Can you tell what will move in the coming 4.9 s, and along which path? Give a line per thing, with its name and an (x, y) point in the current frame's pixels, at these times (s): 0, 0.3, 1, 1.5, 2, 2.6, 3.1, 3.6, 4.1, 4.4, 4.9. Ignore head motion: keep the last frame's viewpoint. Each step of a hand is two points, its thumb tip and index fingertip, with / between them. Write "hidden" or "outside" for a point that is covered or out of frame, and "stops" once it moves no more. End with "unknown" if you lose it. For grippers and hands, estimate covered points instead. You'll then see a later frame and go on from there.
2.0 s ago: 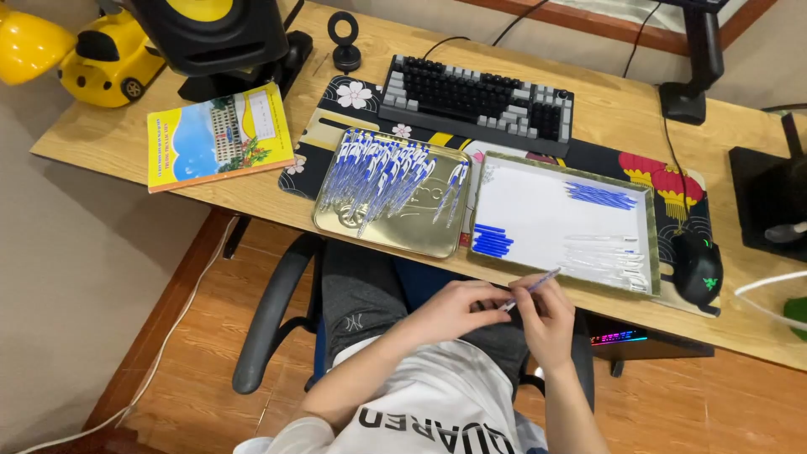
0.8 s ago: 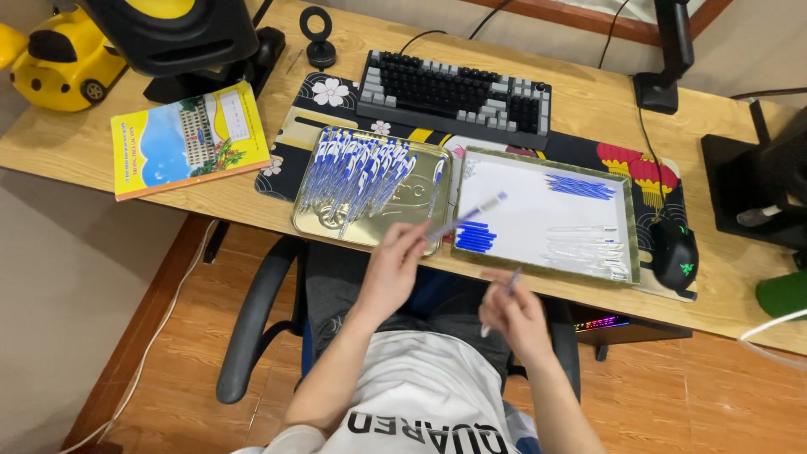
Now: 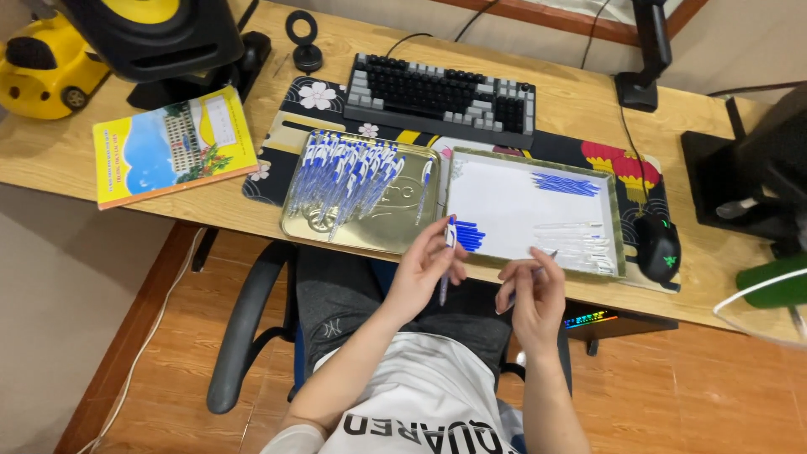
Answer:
blue and white ballpoint pen: (530, 277) (558, 310) (498, 292) (520, 300) (549, 296) (481, 237) (495, 265) (524, 278) (627, 227) (526, 247) (501, 175)
blue and white pen with clear barrel: (448, 259) (453, 255) (443, 240) (451, 250) (465, 256) (411, 231) (455, 222) (501, 228) (630, 169) (500, 206) (480, 164)
blue plastic pen plunger: hidden hidden hidden hidden (516, 249) (459, 225) hidden hidden hidden hidden hidden
thin blue ink refill: hidden hidden hidden hidden hidden hidden hidden hidden (490, 232) (471, 230) (434, 208)
left hand: (450, 252)/(450, 218) (446, 239)/(453, 223) (443, 239)/(439, 226) (450, 246)/(445, 231) (469, 261)/(473, 247) (419, 231)/(417, 221) (412, 226)/(411, 218) (480, 272)/(486, 263) (471, 264)/(474, 256) (458, 255)/(462, 245) (424, 240)/(427, 233)
right hand: (528, 271)/(535, 246) (558, 349)/(537, 253) (461, 252)/(456, 245) (496, 246)/(479, 237) (520, 246)/(517, 241) (459, 220)/(459, 221) (457, 239)/(454, 229) (490, 231)/(489, 236) (609, 173)/(599, 174) (480, 207)/(476, 204) (473, 177)/(479, 186)

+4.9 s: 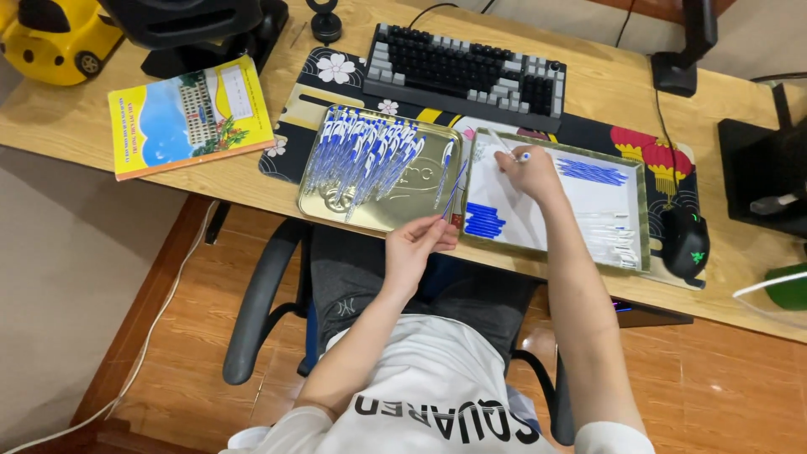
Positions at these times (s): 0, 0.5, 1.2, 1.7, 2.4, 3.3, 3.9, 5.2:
blue and white ballpoint pen: (525, 158) (527, 167) (600, 201) (641, 242) (623, 228) (634, 296) (653, 406) (517, 248)
blue and white pen with clear barrel: (503, 145) (509, 140) (623, 175) (611, 213) (601, 214) hidden hidden hidden
blue and white pen with clear barrel: hidden hidden hidden hidden hidden (421, 163) (415, 156) (498, 217)
thin blue ink refill: (454, 190) (452, 188) (583, 172) hidden hidden hidden hidden hidden
left hand: (442, 223)/(445, 216) (443, 221)/(446, 214) (446, 211)/(456, 204) (420, 190)/(430, 183) (407, 173)/(403, 157) (420, 185)/(419, 178) (414, 175)/(408, 164) (481, 236)/(491, 205)
right hand: (495, 159)/(501, 169) (499, 152)/(499, 154) (597, 183)/(598, 178) (619, 234)/(617, 226) (607, 208)/(599, 201) unknown

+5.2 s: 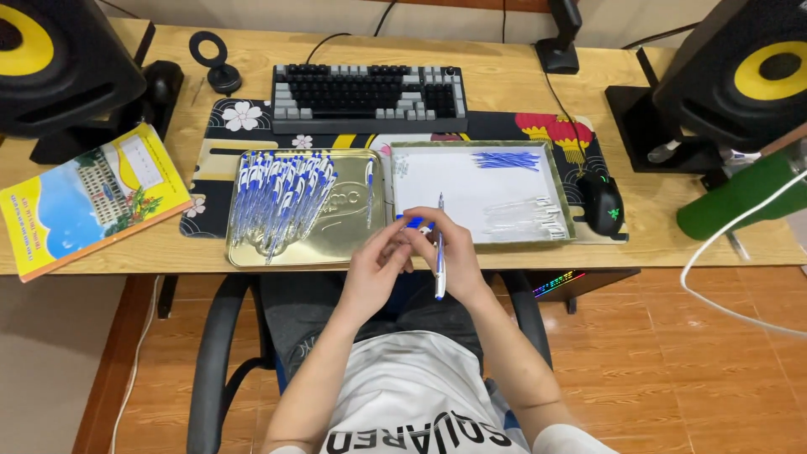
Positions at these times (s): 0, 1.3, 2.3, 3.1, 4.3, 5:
blue and white ballpoint pen: (440, 252) (444, 276) (501, 244) (441, 228) (562, 221) (452, 171)
blue and white pen with clear barrel: (416, 227) (374, 242) (389, 234) (366, 220) (555, 182) (426, 158)
thin blue ink refill: hidden hidden hidden hidden (446, 215) (383, 205)
left hand: (406, 249)/(408, 217) (380, 240)/(365, 235) (401, 236)/(395, 227) (324, 224)/(319, 212) (432, 250)/(436, 248) (386, 239)/(388, 238)
right hand: (408, 229)/(406, 210) (399, 252)/(400, 245) (462, 207)/(457, 206) (404, 208)/(398, 204) (529, 180)/(534, 180) (426, 170)/(429, 174)

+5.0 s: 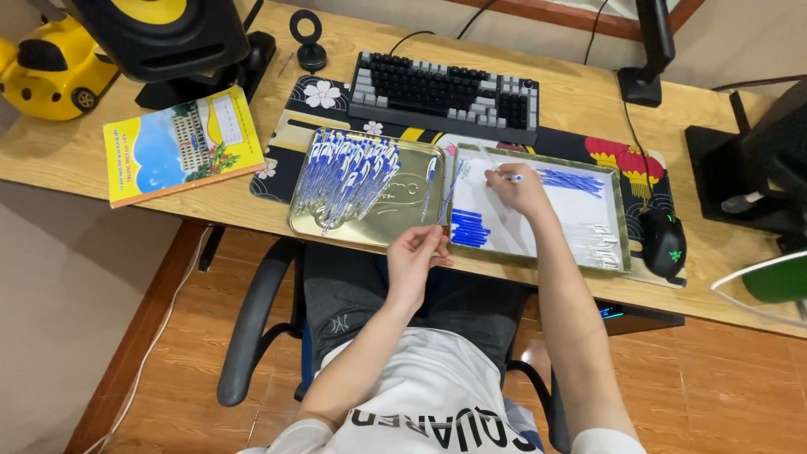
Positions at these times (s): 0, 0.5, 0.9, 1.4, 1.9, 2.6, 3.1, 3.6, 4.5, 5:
blue and white ballpoint pen: (513, 178) (500, 177) (497, 229) (546, 208) (603, 243) (603, 266) (562, 276) (515, 284) (508, 288) (500, 295)
blue and white pen with clear barrel: (489, 160) (486, 158) (474, 190) (557, 181) (580, 225) hidden hidden hidden hidden hidden
blue and white pen with clear barrel: hidden hidden hidden hidden hidden (365, 176) (454, 232) (465, 252) (458, 236) (460, 253)
thin blue ink refill: (449, 194) (435, 189) (444, 189) (533, 181) (542, 188) (557, 199) stops
left hand: (439, 229)/(441, 229) (430, 223)/(432, 226) (449, 224)/(454, 225) (400, 210)/(402, 201) (384, 201)/(382, 191) (374, 201)/(379, 187) (442, 237)/(453, 223) (463, 257)/(467, 243) (462, 238)/(453, 226) (475, 254)/(471, 241)
right hand: (487, 172)/(489, 176) (483, 167)/(485, 166) (458, 194)/(454, 192) (550, 188)/(546, 184) (583, 223)/(579, 214) (581, 253)/(576, 244) (532, 244)/(524, 229) (489, 252)/(477, 237) (474, 253)/(474, 244) (476, 250)/(473, 239)

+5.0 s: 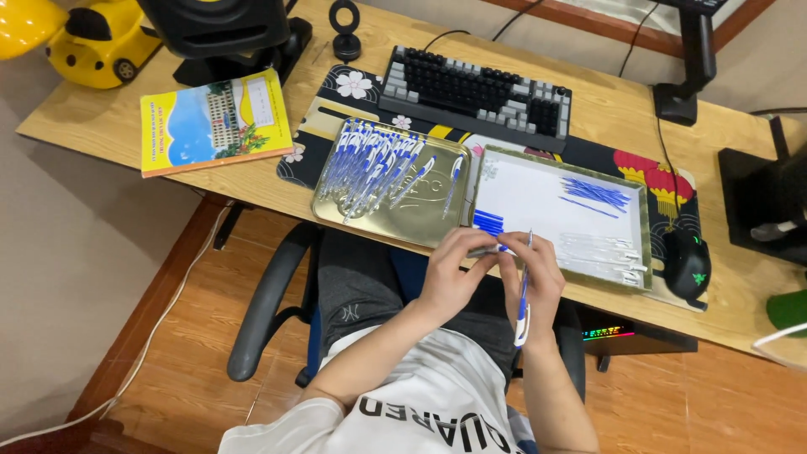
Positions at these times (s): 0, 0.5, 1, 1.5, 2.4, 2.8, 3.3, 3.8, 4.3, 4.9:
blue and white ballpoint pen: (523, 296) (562, 273) (509, 260) (513, 288) (645, 247) (566, 250) (551, 195) (503, 192) (522, 194) (524, 254)
blue and white pen with clear barrel: (485, 251) (463, 230) (430, 232) (498, 243) (643, 173) (563, 184) (536, 151) (494, 166) (511, 161) (526, 216)
blue plastic pen plunger: hidden (534, 216) (483, 235) hidden hidden hidden hidden hidden hidden hidden
thin blue ink refill: hidden hidden hidden hidden (519, 233) (513, 226) (501, 217) (489, 215) (485, 202) (490, 215)
left hand: (500, 253)/(498, 240) (470, 236)/(471, 221) (434, 217)/(428, 199) (456, 227)/(454, 227) (489, 259)/(493, 257) (483, 254)/(487, 252) (477, 248)/(480, 248) (472, 243)/(476, 244) (467, 238)/(472, 239) (474, 245)/(483, 241)
right hand: (503, 249)/(501, 238) (531, 224)/(532, 220) (480, 238)/(478, 233) (476, 245)/(476, 229) (627, 182)/(601, 176) (542, 200)/(531, 203) (528, 168)/(524, 181) (492, 178)/(497, 184) (504, 171)/(502, 177) (491, 219)/(492, 210)

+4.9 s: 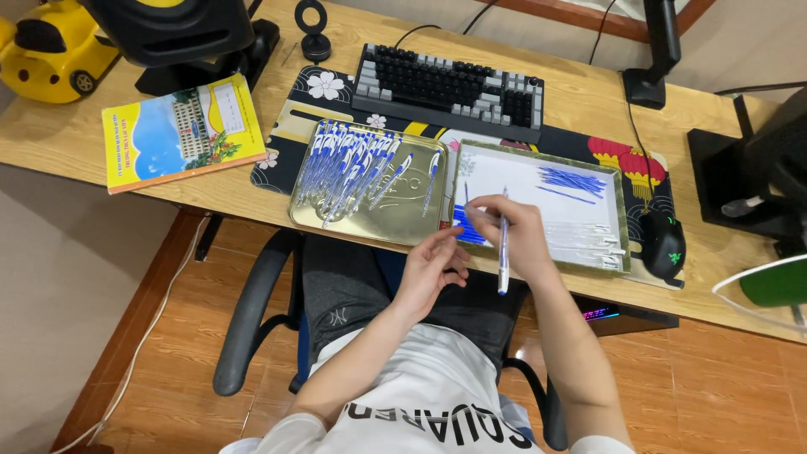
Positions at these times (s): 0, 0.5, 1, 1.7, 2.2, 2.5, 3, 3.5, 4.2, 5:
blue and white ballpoint pen: (503, 246) (580, 207) (586, 204) (614, 266) (614, 259) (548, 285) (506, 300) (509, 299) (504, 284) (504, 295)
blue and white pen with clear barrel: (502, 208) (601, 174) (594, 181) (584, 242) hidden hidden hidden hidden hidden hidden
blue and white pen with clear barrel: (391, 180) (391, 180) (391, 180) (392, 178) (389, 179) (474, 233) (466, 258) (449, 235) (450, 241) (454, 241)
thin blue ink refill: (467, 209) (564, 178) (568, 179) hidden hidden hidden hidden hidden hidden hidden
left hand: (453, 240)/(462, 236) (410, 225)/(422, 226) (412, 227)/(424, 228) (387, 189)/(387, 180) (370, 196)/(373, 187) (433, 238)/(437, 232) (461, 264)/(469, 250) (455, 239)/(446, 223) (456, 245)/(454, 229) (457, 244)/(457, 229)
right hand: (468, 214)/(469, 205) (586, 189)/(577, 181) (586, 189)/(583, 177) (590, 255)/(586, 248) (587, 236)/(583, 230) (520, 247)/(520, 222) (476, 261)/(471, 241) (474, 259)/(477, 250) (462, 251)/(462, 245) (465, 256)/(466, 248)

